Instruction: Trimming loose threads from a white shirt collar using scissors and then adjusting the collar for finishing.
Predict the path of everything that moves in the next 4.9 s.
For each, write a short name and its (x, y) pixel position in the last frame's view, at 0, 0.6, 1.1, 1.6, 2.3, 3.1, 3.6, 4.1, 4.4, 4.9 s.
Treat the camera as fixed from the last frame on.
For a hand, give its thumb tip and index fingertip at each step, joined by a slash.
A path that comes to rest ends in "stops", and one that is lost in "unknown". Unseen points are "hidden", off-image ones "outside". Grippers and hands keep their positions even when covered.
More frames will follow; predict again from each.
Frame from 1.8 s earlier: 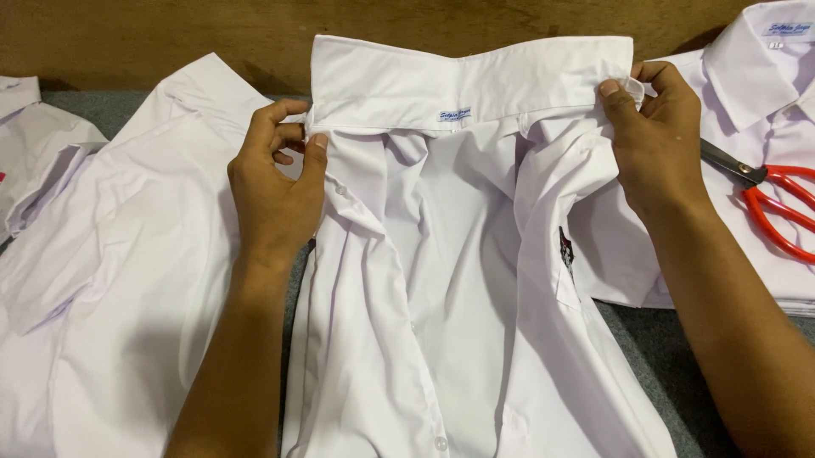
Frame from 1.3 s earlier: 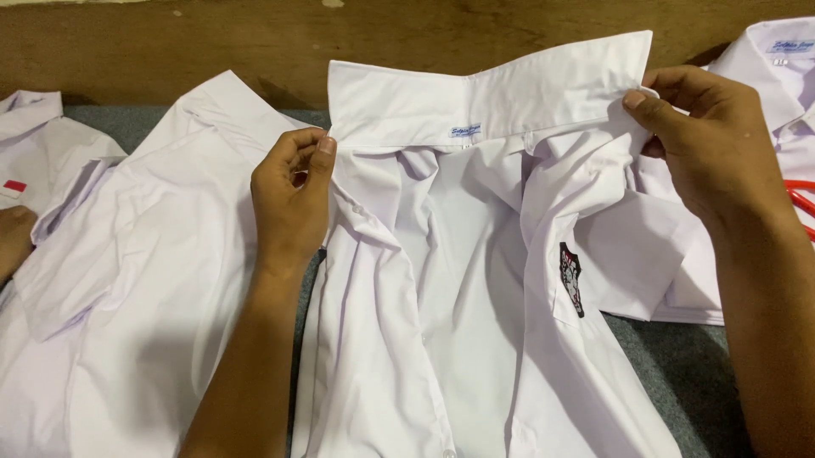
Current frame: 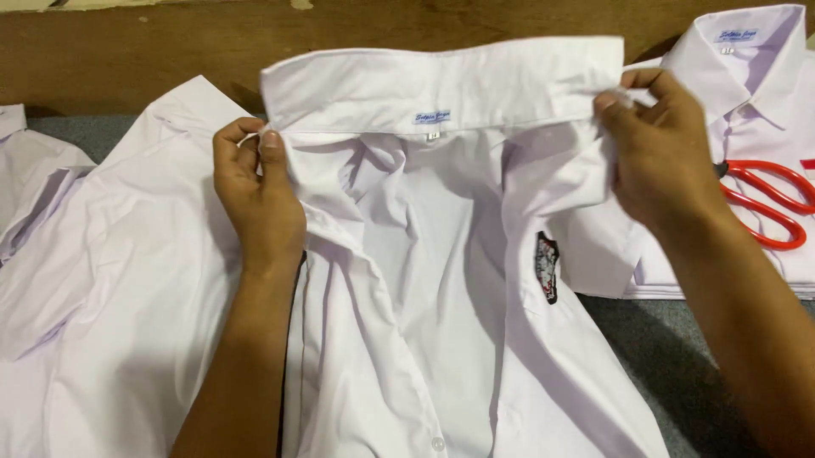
white short-sleeved shirt with black crest: (446, 280) (448, 285) (454, 295) (481, 302) (476, 289) (472, 301) stops
left hand: (272, 133)/(267, 129) (328, 163)/(316, 125) (266, 201)/(266, 163) (262, 167)/(265, 140) (363, 182)/(370, 124) (448, 227)/(447, 174) (466, 190)/(443, 163) (443, 183)/(452, 169) (433, 180)/(448, 174) (453, 173)/(448, 175)
right hand: (598, 97)/(612, 93) (599, 111)/(589, 149) (671, 150)/(678, 149) unknown

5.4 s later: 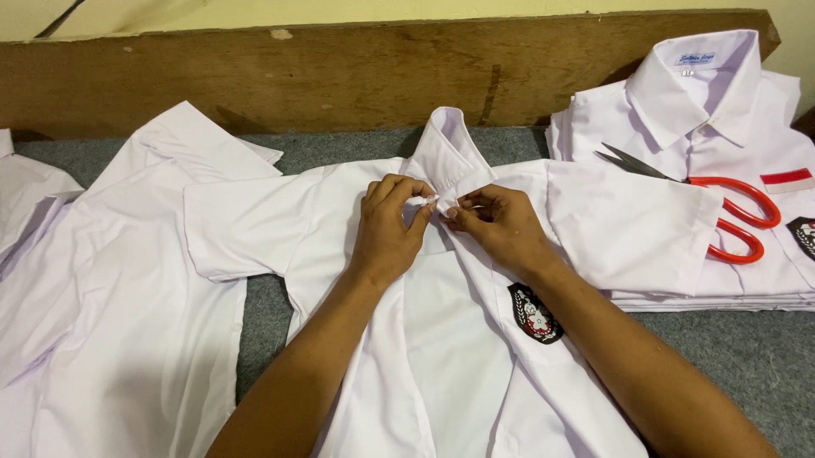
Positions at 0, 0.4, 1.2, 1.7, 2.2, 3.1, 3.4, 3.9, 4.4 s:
left hand: (428, 205)/(429, 197) (436, 210)/(438, 201) (441, 214)/(447, 200) (438, 211)/(441, 194) (439, 211)/(446, 196) (434, 208)/(440, 198) (437, 211)/(444, 200) stops
right hand: (446, 213)/(453, 205) (443, 209)/(452, 209) (457, 208)/(453, 217) (464, 197)/(466, 200) (454, 201)/(454, 203) (450, 212)/(455, 205) stops

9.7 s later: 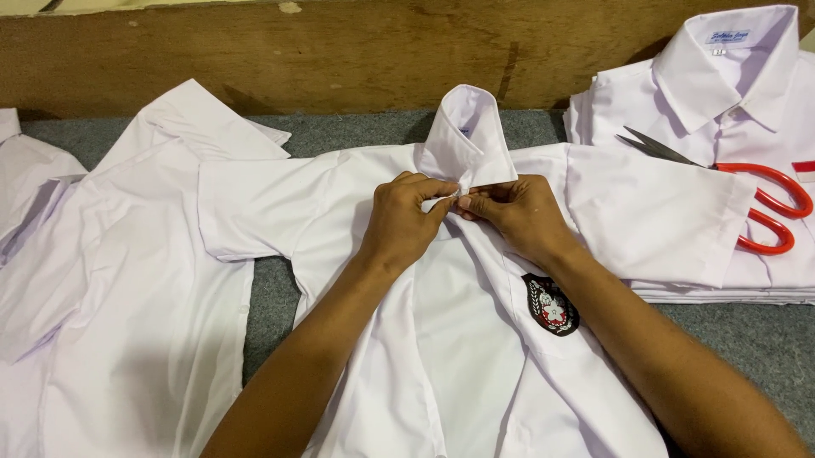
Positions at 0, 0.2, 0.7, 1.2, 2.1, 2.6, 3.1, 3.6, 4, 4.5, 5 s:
left hand: (449, 195)/(456, 186) (448, 197)/(455, 184) (452, 192)/(458, 187) (449, 186)/(455, 183) (447, 188)/(450, 199) (445, 194)/(448, 205) (446, 195)/(445, 205) (445, 192)/(450, 199) (444, 196)/(452, 195) (442, 211)/(456, 188) (443, 214)/(454, 193)

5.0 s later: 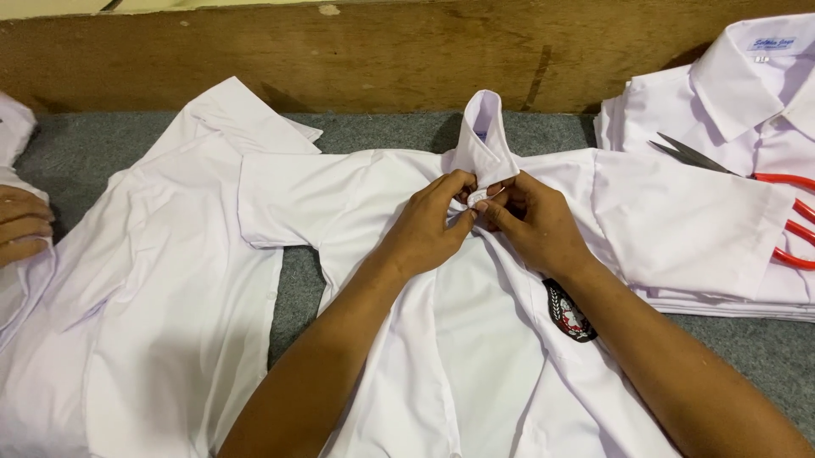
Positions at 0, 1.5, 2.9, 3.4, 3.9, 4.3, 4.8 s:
left hand: (467, 213)/(479, 193) (467, 216)/(474, 199) (466, 217)/(473, 201) (469, 217)/(474, 200) (475, 208)/(471, 199) (471, 199)/(472, 202) (464, 203)/(465, 214)

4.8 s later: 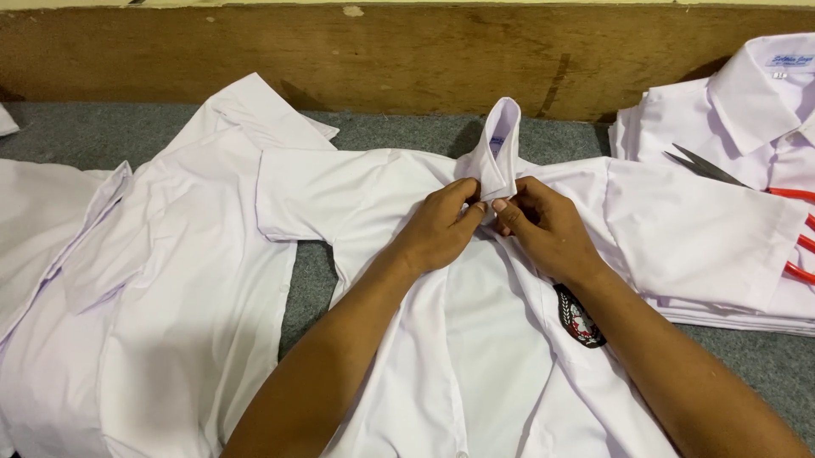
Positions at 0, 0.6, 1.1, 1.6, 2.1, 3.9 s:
left hand: (477, 205)/(477, 216) (484, 195)/(486, 141) (481, 181)/(459, 193) (470, 171)/(452, 182) (494, 195)/(478, 201) (400, 153)/(390, 103)
right hand: (495, 200)/(493, 200) (499, 199)/(501, 210) (518, 192)/(534, 199) (497, 216)/(494, 200) (493, 219)/(487, 221) unknown

